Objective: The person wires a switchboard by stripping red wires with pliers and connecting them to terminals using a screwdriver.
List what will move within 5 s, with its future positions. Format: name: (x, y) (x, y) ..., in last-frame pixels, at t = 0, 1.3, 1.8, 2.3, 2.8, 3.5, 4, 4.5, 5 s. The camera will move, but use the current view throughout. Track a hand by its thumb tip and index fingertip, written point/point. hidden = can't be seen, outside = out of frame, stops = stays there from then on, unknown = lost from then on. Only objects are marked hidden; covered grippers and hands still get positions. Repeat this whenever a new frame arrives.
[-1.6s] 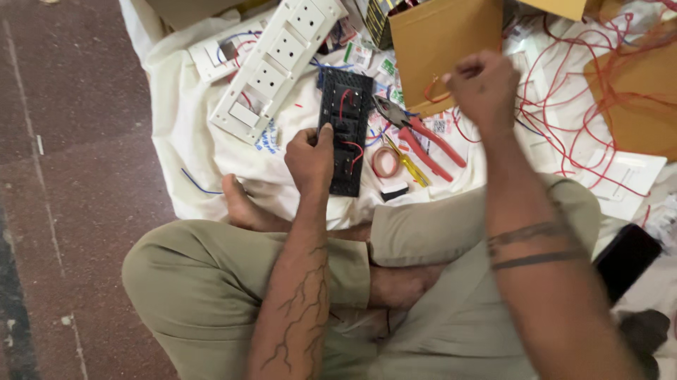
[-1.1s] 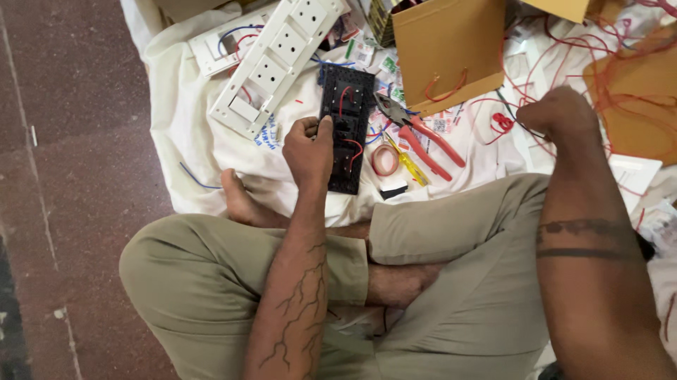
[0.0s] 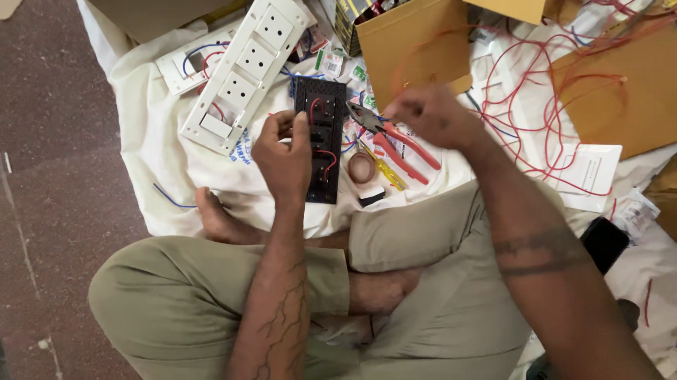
long red wire: (497, 90) (415, 72) (509, 72) (494, 94) (541, 74) (517, 92) (501, 98) (496, 107) (444, 107)
left hand: (300, 116)/(295, 116) (286, 100)/(291, 89) (311, 104)/(348, 114) (304, 98)/(331, 105) (321, 103)/(338, 113) (328, 107)/(336, 112) (328, 107)/(334, 115) (325, 106)/(330, 117) (350, 130)/(363, 117)
right hand: (391, 116)/(401, 115) (356, 199)/(354, 195) (404, 88)/(395, 73) (501, 140)/(509, 152) (540, 73)/(562, 70) (540, 119)/(591, 89) (514, 126)/(519, 117) (545, 130)/(551, 141) (323, 199)/(323, 189)

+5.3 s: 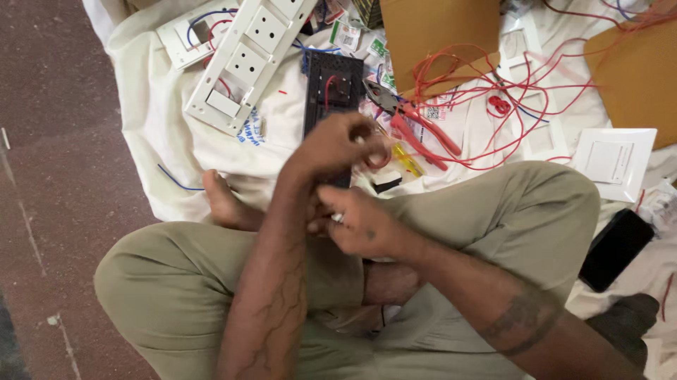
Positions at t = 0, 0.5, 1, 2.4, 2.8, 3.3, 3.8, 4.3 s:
long red wire: (465, 95) (459, 96) (355, 46) (393, 67) (390, 38) (374, 58) (412, 69) (396, 72)
left hand: (385, 147)/(381, 134) (369, 143)/(388, 140) (176, 73)/(188, 60) (44, 40)/(4, 22) (73, 23)/outside outside/(2, 7) (211, 70)/(233, 63) (283, 95)/(302, 97)
right hand: (325, 224)/(314, 213) (320, 225)/(299, 216) (385, 91)/(404, 45) (538, 66)/(532, 70) (532, 33)/(519, 26) (483, 93)/(475, 90) (511, 68)/(529, 54) (390, 110)/(408, 25)

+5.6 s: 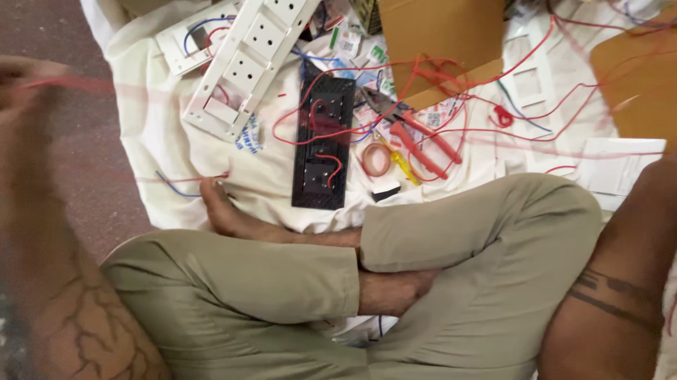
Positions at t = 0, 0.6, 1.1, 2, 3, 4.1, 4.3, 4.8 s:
long red wire: (434, 90) (412, 94) (445, 69) (445, 62) (439, 80) (441, 87) stops
red-handled pliers: (403, 123) (403, 123) (403, 123) (403, 123) (385, 118) (326, 157) (331, 160) (333, 158)
left hand: (132, 95)/(102, 68) (152, 64)/(163, 50) (227, 114)/(226, 102) (266, 122)/(261, 122) (230, 86)/(240, 59) (283, 111)/(288, 125) (278, 103)/(286, 119) (279, 103)/(288, 118)
right hand: (369, 143)/(372, 114) (356, 157)/(334, 118) (522, 102)/(531, 84) (412, 67)/(423, 67) (386, 127)/(410, 120) (348, 195)/(338, 188) (352, 197)/(342, 193) (352, 190)/(344, 190)

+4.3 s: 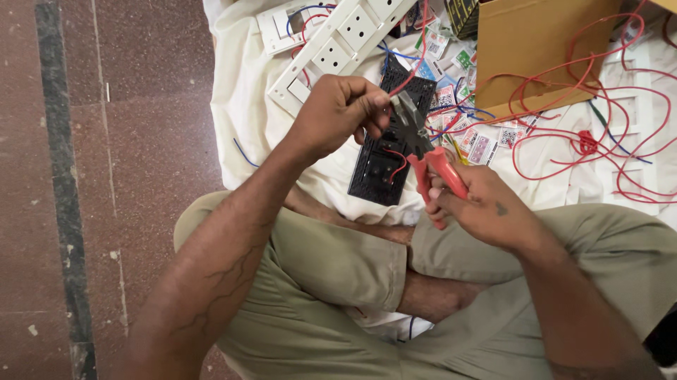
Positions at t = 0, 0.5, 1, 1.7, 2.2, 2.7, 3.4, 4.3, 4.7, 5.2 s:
red-handled pliers: (426, 158) (429, 157) (423, 154) (424, 155) (419, 162) (428, 157) (429, 154) (433, 172) (487, 127) (456, 124)
left hand: (384, 93)/(385, 110) (384, 93)/(387, 109) (393, 110)/(392, 124) (385, 110)/(386, 120) (386, 111)/(387, 125) (390, 108)/(389, 125) (393, 108)/(392, 125) (398, 97)/(388, 55) (382, 67)/(387, 65) (426, 98)/(422, 98)
right hand: (435, 199)/(425, 193) (437, 192)/(427, 191) (428, 185)/(425, 192) (421, 180)/(422, 187) (419, 185)/(415, 204) (423, 179)/(424, 187) (421, 179)/(427, 192) (443, 197)/(429, 215) (472, 161)/(453, 164) (442, 146)/(448, 145)

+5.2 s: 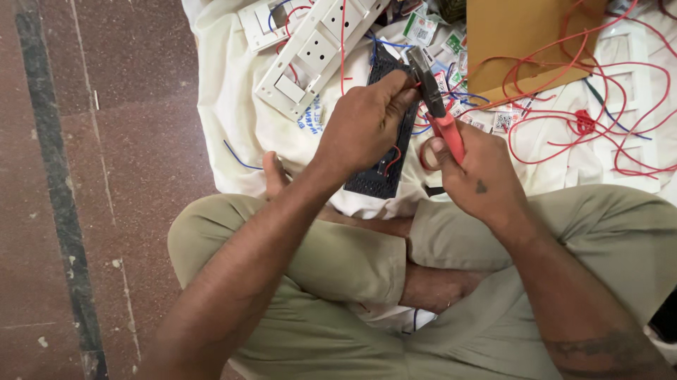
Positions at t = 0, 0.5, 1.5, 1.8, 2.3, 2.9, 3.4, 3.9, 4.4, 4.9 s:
long red wire: (561, 90) (560, 95) (556, 93) (567, 93) (560, 98) (578, 92) (550, 90) (546, 91) (544, 89) (552, 92)
red-handled pliers: (442, 118) (442, 126) (415, 136) (489, 112) (427, 122) stops
yellow screwdriver: (444, 154) (444, 154) (444, 154) (444, 154) (446, 161) (400, 163) (331, 178) (323, 176) (336, 178) (342, 180)
left hand: (414, 92)/(409, 92) (405, 95)/(403, 98) (402, 90)/(394, 109) (401, 51)/(397, 53) (415, 74)/(420, 68) (419, 113)/(414, 109) (419, 121)/(414, 111) (414, 118)/(411, 107) stops
right hand: (433, 140)/(439, 138) (432, 145)/(440, 147) (442, 140)/(429, 158) (511, 120)/(521, 115) (465, 160)/(471, 144) (448, 130)/(466, 96) (430, 122)/(438, 128) (424, 131)/(435, 119) (430, 131)/(440, 113) (430, 143)/(447, 114)

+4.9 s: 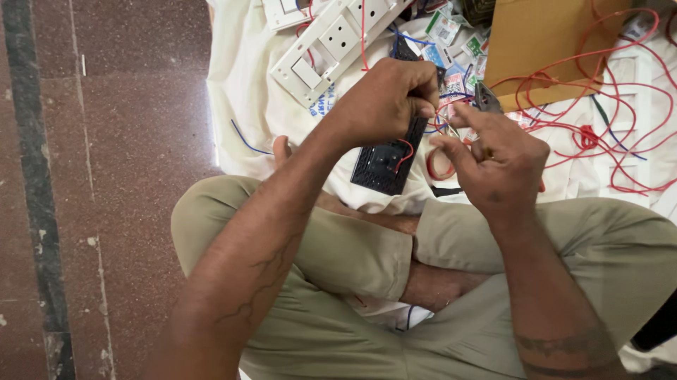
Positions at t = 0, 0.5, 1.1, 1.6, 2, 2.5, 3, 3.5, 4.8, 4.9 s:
long red wire: (566, 100) (567, 98) (573, 100) (573, 99) (568, 98) (571, 100) (572, 100) (573, 99) (599, 86) (594, 89)
yellow screwdriver: (484, 151) (488, 125) (497, 135) (506, 127) (513, 120) (485, 129) (478, 130) (455, 133) (406, 109) (400, 112)
left hand: (429, 112)/(423, 102) (441, 118)/(434, 108) (446, 112)/(437, 112) (444, 90)/(424, 111) (414, 89)/(412, 81) (418, 99)/(416, 89) (415, 97)/(413, 87) (405, 98)/(407, 90) (412, 98)/(413, 78) (411, 91)/(411, 81)
right hand: (442, 140)/(462, 112) (454, 111)/(458, 108) (454, 114)/(459, 113) (460, 112)/(457, 119) (460, 119)/(481, 115) (446, 132)/(461, 127) (443, 139)/(461, 130) (452, 147)/(450, 130) (414, 112)/(435, 105) (406, 123)/(401, 110)

